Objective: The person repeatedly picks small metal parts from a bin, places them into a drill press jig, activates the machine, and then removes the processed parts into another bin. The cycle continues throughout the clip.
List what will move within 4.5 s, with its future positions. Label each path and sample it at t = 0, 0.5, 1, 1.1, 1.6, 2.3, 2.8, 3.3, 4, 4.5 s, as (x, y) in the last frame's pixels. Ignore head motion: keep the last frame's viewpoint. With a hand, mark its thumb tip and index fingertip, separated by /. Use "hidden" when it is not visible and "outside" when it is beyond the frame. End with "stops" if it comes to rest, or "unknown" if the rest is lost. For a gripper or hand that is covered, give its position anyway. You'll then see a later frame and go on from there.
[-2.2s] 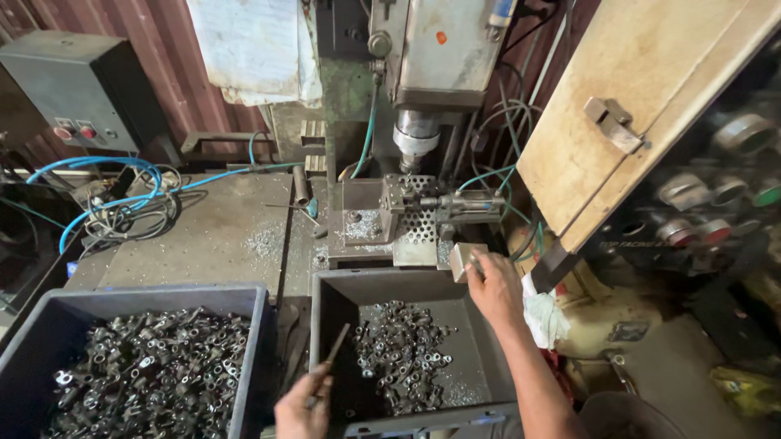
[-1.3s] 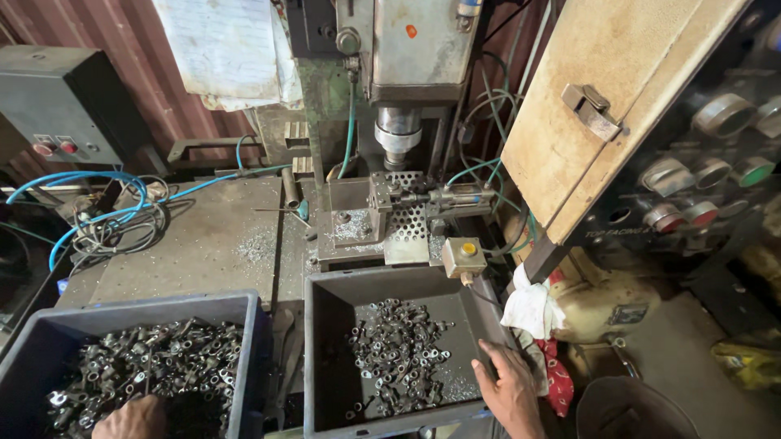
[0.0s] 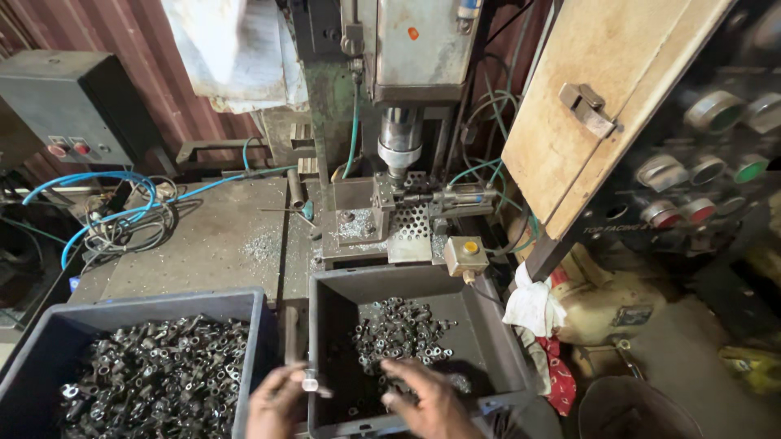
thin metal rod: (310, 385) (360, 355) (339, 338) (338, 332) (355, 328) (353, 290) hidden hidden (285, 319) (312, 344)
small metal eye-end part: (310, 382) (372, 387) (449, 354) (473, 343) (504, 331) (503, 328) (497, 327) (495, 327) (498, 324) (435, 267)
left hand: (300, 374)/(306, 364) (362, 376)/(366, 371) (368, 378)/(363, 367) (360, 373)/(355, 358) (352, 378)/(357, 344) (340, 313)/(343, 300) (376, 205)/(382, 205) (388, 201)/(384, 207) (286, 347)/(283, 332) (312, 398)/(314, 365)
right hand: (389, 400)/(388, 367) (378, 399)/(376, 373) (461, 352)/(449, 342) (486, 344)/(476, 332) (500, 342)/(504, 323) (503, 340)/(504, 326) (502, 342)/(502, 335) (501, 342)/(500, 335) (507, 338)/(507, 329) (449, 276)/(445, 267)

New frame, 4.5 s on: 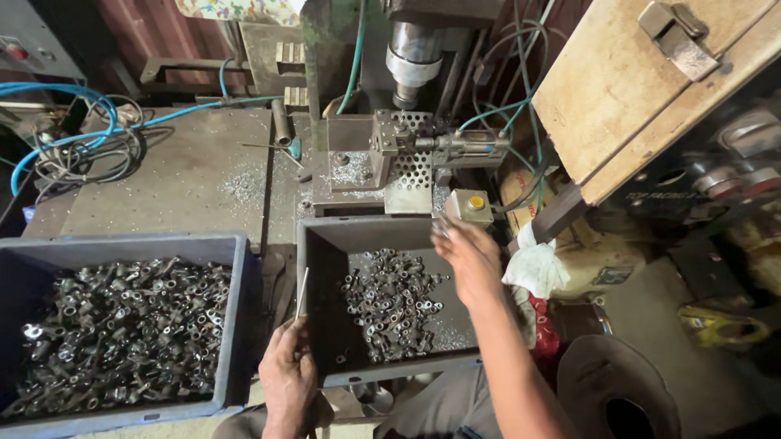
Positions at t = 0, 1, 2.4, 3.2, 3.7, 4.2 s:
small metal eye-end part: (441, 223) (407, 147) (415, 143) stops
small metal eye-end part: hidden hidden (407, 297) (424, 274) (428, 282) (433, 283)
left hand: (300, 352)/(303, 318) (303, 347)/(306, 315) (303, 348)/(305, 318) (303, 352)/(303, 321) (292, 358)/(293, 325) (154, 341)/(153, 350)
right hand: (453, 233)/(449, 222) (405, 156)/(405, 146) (405, 306)/(408, 288) (435, 270)/(431, 270) (444, 263)/(448, 270) (447, 262)/(454, 274)

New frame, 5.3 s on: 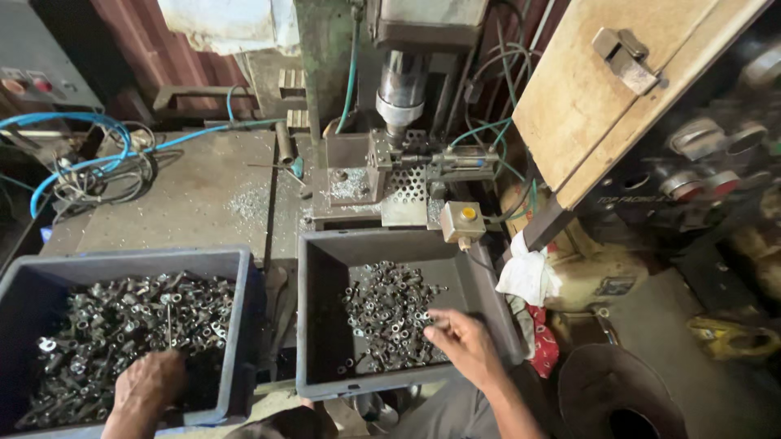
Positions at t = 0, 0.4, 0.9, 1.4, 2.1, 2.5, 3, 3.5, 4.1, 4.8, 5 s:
thin metal rod: (170, 329) (158, 333) (169, 329) (267, 304) hidden hidden hidden (348, 292) (344, 295) (332, 273) (259, 277)
small metal eye-end part: (432, 321) (433, 335) (431, 341) (368, 334) (460, 315) (442, 316) (447, 324) (405, 187) (400, 162) (408, 158) (408, 158)
left hand: (174, 368)/(174, 374) (189, 369)/(179, 364) (181, 366)/(182, 364) (311, 342)/(298, 334) (367, 197)/(369, 195) (389, 159)/(385, 168) (371, 212)/(369, 208) (336, 314)/(342, 290) (336, 312)/(340, 291) (325, 297)/(324, 284) (260, 301)/(259, 286)
right hand: (430, 334)/(429, 314) (430, 348)/(429, 330) (427, 352)/(427, 336) (381, 347)/(371, 338) (452, 327)/(461, 310) (446, 327)/(445, 314) (452, 323)/(448, 322) (414, 187)/(414, 183) (399, 169)/(401, 160) (451, 231)/(463, 206) (463, 263)/(483, 227)

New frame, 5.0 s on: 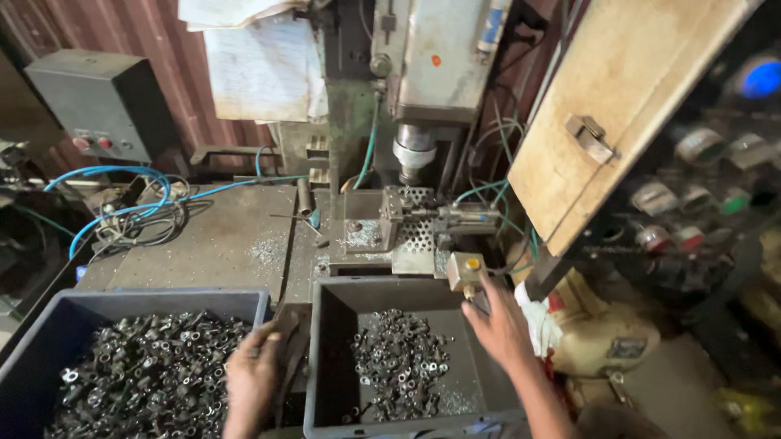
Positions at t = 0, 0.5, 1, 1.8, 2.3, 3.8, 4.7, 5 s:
thin metal rod: (277, 315) hidden hidden hidden (186, 352) hidden hidden hidden
small metal eye-end part: hidden hidden hidden hidden (190, 384) (492, 354) stops
left hand: (276, 337)/(276, 324) (204, 391)/(206, 400) (204, 393)/(203, 400) (208, 384)/(208, 387) (203, 365)/(201, 360) (362, 370)/(372, 349) (403, 216)/(401, 225) (407, 213)/(404, 223)
right hand: (467, 308)/(485, 275) (483, 376)/(494, 358) (482, 379)/(488, 363) (481, 379)/(488, 364) (472, 380)/(474, 363) (486, 367)/(489, 346) (495, 367)/(500, 352) (494, 364)/(498, 346)

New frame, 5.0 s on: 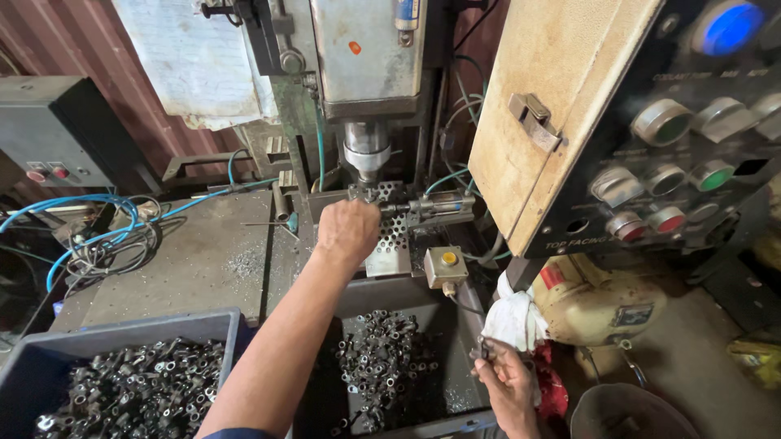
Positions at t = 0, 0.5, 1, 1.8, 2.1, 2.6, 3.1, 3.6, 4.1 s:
thin metal rod: hidden (325, 313) (324, 325) (321, 326) (316, 324) (234, 360) (163, 393) (154, 396) (149, 395)
small metal eye-end part: (388, 209) (394, 306) hidden hidden hidden hidden hidden hidden hidden
small metal eye-end part: (481, 352) (461, 337) (381, 222) (386, 210) stops
left hand: (364, 218)/(363, 228) (317, 326)/(318, 316) (309, 360)/(312, 336) (307, 361)/(311, 336) (301, 349)/(302, 333) (158, 396)/(158, 396) (173, 420)/(173, 427) (166, 423)/(169, 430) (180, 431)/(171, 424)
right hand: (480, 364)/(483, 343) (470, 346)/(469, 337) (388, 220)/(391, 219) (427, 268)/(435, 246) (427, 275)/(437, 252) (472, 375)/(484, 352) (466, 378)/(472, 357) stops

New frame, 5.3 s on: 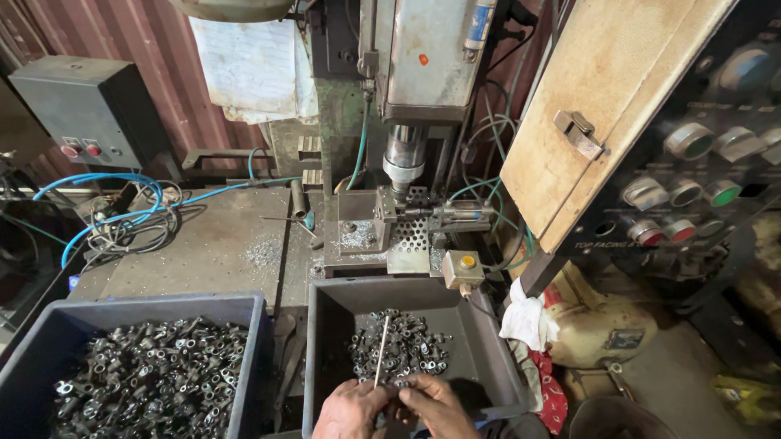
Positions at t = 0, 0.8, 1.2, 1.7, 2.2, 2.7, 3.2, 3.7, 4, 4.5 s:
thin metal rod: (381, 352) (357, 349) (368, 312) (366, 316) (364, 320) (362, 324) (354, 317) (354, 315) (356, 313) (345, 313)
small metal eye-end part: (412, 212) (412, 212) (412, 212) (412, 212) (412, 212) (401, 278) hidden hidden hidden hidden
small metal eye-end part: (399, 384) (461, 349) (487, 342) (480, 345) (478, 345) (458, 320) (407, 223) (413, 210) stops
left hand: (385, 426)/(393, 387) (358, 412)/(366, 382) (353, 356)/(361, 316) (381, 223)/(379, 226) (392, 218)/(390, 227) (348, 340)/(355, 326) (344, 347)/(347, 323) (341, 344)/(347, 323) (341, 348)/(346, 323) (334, 341)/(339, 321)
right hand: (404, 393)/(396, 389) (477, 357)/(465, 344) (496, 355)/(494, 340) (486, 359)/(485, 348) (486, 359)/(484, 348) (470, 333)/(468, 323) (413, 223)/(416, 223) (402, 229)/(406, 217) (436, 269)/(442, 247) (458, 275)/(470, 252)

